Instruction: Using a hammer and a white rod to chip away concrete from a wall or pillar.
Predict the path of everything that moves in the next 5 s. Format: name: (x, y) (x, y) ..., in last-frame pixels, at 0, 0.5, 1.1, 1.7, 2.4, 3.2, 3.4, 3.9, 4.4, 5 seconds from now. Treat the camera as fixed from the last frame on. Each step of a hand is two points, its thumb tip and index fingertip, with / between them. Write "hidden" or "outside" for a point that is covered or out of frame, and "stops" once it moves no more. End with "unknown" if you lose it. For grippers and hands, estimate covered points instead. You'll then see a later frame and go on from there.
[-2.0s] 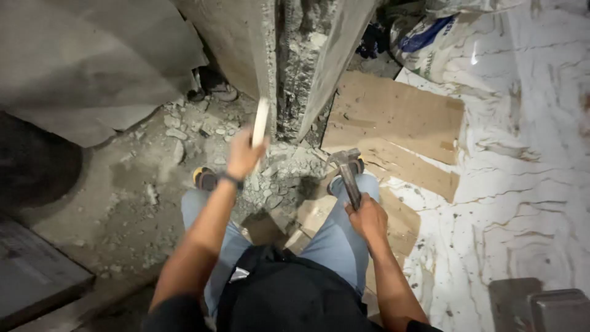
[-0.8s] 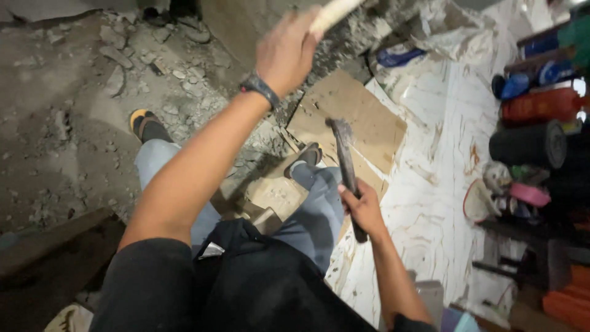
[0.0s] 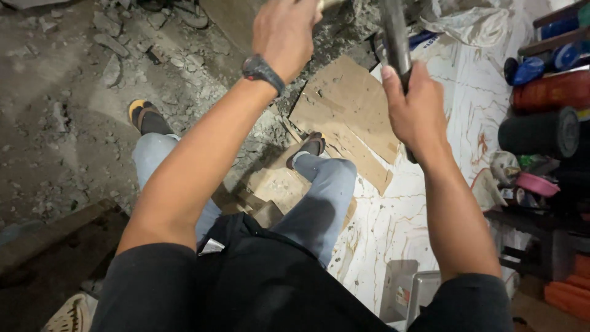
claw hammer with dark handle: (397, 51) (388, 66) (461, 68) (449, 49) (465, 54) (412, 38) (458, 36) (465, 34) (432, 33) (330, 180)
white rod: (326, 4) (319, 19) outside outside outside outside outside (336, 1) (332, 0) (243, 141)
left hand: (309, 15)/(314, 11) (295, 23)/(300, 16) (313, 10)/outside (312, 15)/outside (313, 11)/outside (310, 16)/outside (314, 18)/outside (315, 23)/outside (308, 26)/outside (242, 159)/(239, 160)
right hand: (388, 72)/(401, 85) (383, 79)/(387, 104) (451, 100)/(439, 101) (439, 70)/(431, 69) (454, 74)/(442, 88) (405, 55)/(412, 77) (445, 55)/(439, 57) (448, 60)/(441, 34) (413, 51)/(416, 49) (327, 192)/(326, 195)

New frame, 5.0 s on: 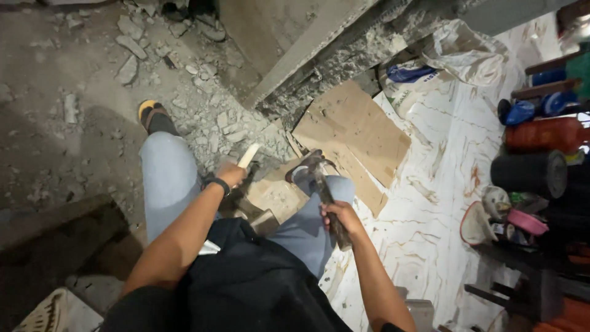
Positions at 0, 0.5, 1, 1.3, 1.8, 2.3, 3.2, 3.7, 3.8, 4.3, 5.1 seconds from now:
claw hammer with dark handle: (327, 196) (319, 202) (315, 209) (314, 205) (312, 206) (314, 207) (340, 206) (393, 134) (395, 125) (368, 102) (405, 199)
white rod: (247, 158) (233, 170) (334, 4) (355, 15) (354, 6) (401, 22) (370, 45) (388, 38) (390, 39) (381, 40) (386, 42)
left hand: (245, 174)/(242, 176) (224, 179)/(227, 172) (329, 36)/(324, 10) (347, 45)/(342, 20) (349, 36)/(351, 30) (395, 50)/(380, 28) (350, 62)/(351, 35) (364, 57)/(369, 32) (364, 59)/(369, 35) (359, 61)/(359, 38) (363, 64)/(361, 44)
right hand: (325, 208)/(323, 211) (312, 207)/(310, 213) (310, 207)/(306, 211) (308, 205)/(305, 212) (306, 204)/(303, 212) (309, 205)/(306, 212) (329, 217)/(329, 214) (383, 161)/(356, 159) (384, 140)/(364, 130) (365, 118)/(331, 129) (393, 209)/(377, 157)

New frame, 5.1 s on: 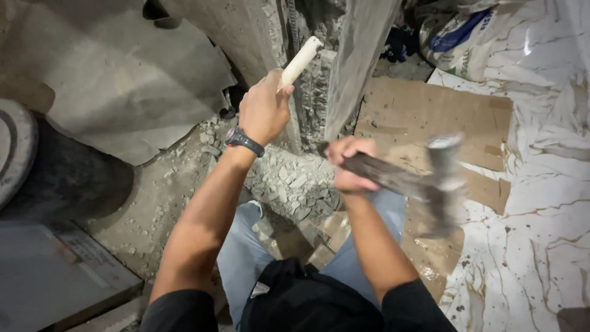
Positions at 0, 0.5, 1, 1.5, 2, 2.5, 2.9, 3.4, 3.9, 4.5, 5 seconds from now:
claw hammer with dark handle: (392, 177) (391, 167) (382, 162) (380, 139) (347, 107) (333, 110) (333, 183) (335, 183) (336, 188) stops
white rod: (299, 64) (299, 62) (298, 63) (301, 63) (299, 62) (295, 62) (289, 60) (304, 73) (308, 143) (294, 75) (283, 39)
left hand: (289, 90)/(285, 76) (290, 89)/(285, 78) (289, 89)/(285, 79) (291, 89)/(286, 79) (291, 87)/(286, 77) (286, 86)/(285, 80) (266, 78)/(265, 58) (294, 98)/(288, 87) (302, 162)/(305, 154) (291, 94)/(293, 91) (289, 54)/(279, 31)
right hand: (377, 191)/(348, 150) (382, 180)/(346, 146) (370, 177)/(343, 142) (365, 146)/(336, 142) (330, 115)/(322, 139) (332, 125)/(324, 150) (331, 182)/(329, 205) (330, 178)/(327, 199) (329, 175)/(329, 198) stops

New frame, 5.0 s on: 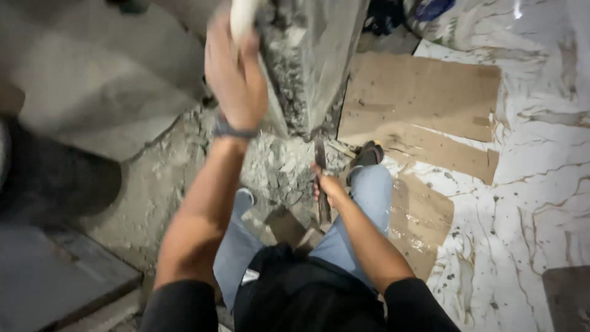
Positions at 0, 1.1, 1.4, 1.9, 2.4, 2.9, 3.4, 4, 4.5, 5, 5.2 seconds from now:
claw hammer with dark handle: (322, 173) (319, 201) (324, 208) (319, 215) (302, 211) (296, 187) (323, 147) (312, 73) (305, 67) (303, 68) (307, 56)
white rod: (242, 18) (276, 195) (280, 198) (268, 166) (221, 13) (229, 34) (227, 16) (230, 27) stops
left hand: (251, 35)/(237, 10) (275, 205)/(274, 204) (278, 206)/(276, 208) (263, 181)/(262, 181) (203, 36)/(198, 19) (211, 44)/(201, 48) (214, 46)/(207, 16) (222, 52)/(213, 30) stops
right hand: (313, 163)/(316, 185) (311, 206)/(319, 209) (320, 218)/(327, 217) (312, 214)/(318, 213) (303, 208)/(305, 209) (291, 189)/(292, 194) (316, 175)/(317, 160) (302, 85)/(307, 92) (302, 78)/(309, 103) (298, 77)/(308, 103) (304, 79)/(302, 85)

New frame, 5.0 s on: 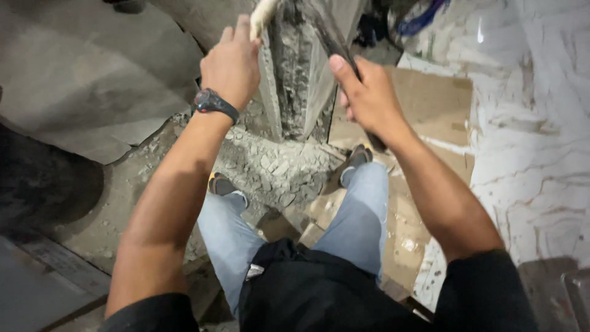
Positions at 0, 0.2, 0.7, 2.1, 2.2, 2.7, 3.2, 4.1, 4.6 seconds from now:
claw hammer with dark handle: (339, 53) (359, 36) (382, 28) (313, 198) (309, 200) (308, 193) (320, 162) (299, 127) (289, 90)
white rod: (262, 15) (260, 17) (262, 17) (270, 38) (274, 45) (264, 35) (245, 38) (249, 33) (248, 32)
left hand: (254, 42)/(243, 16) (253, 40)/(242, 15) (254, 39)/(248, 4) (269, 70)/(253, 50) (279, 80)/(260, 59) (265, 74)/(254, 65) (237, 57)/(220, 51) stops
right hand: (336, 61)/(341, 88) (360, 57)/(346, 67) (388, 40)/(367, 69) (303, 198)/(309, 209) (299, 200)/(304, 208) (299, 194)/(304, 202) (308, 170)/(314, 181) (297, 105)/(301, 119) (299, 110)/(301, 99)

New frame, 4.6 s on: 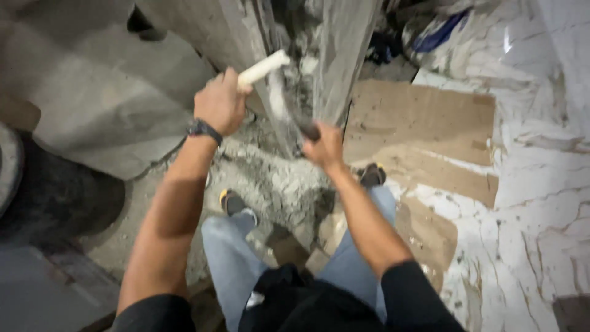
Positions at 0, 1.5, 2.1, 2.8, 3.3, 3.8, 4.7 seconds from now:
claw hammer with dark handle: (297, 120) (321, 204) (325, 205) (325, 212) (321, 216) (320, 213) (322, 218)
white rod: (261, 70) (286, 55) (269, 67) (282, 99) (282, 80) (283, 114) (283, 99)
left hand: (248, 91)/(232, 83) (281, 85)/(270, 75) (285, 94)/(277, 90) (290, 110)/(300, 110) (281, 94)/(305, 85) (291, 124)/(300, 124) (288, 110)/(301, 110)
right hand: (306, 139)/(308, 128) (312, 213)/(317, 223) (314, 208)/(317, 212) (313, 216)/(317, 217) (311, 216)/(317, 224) stops

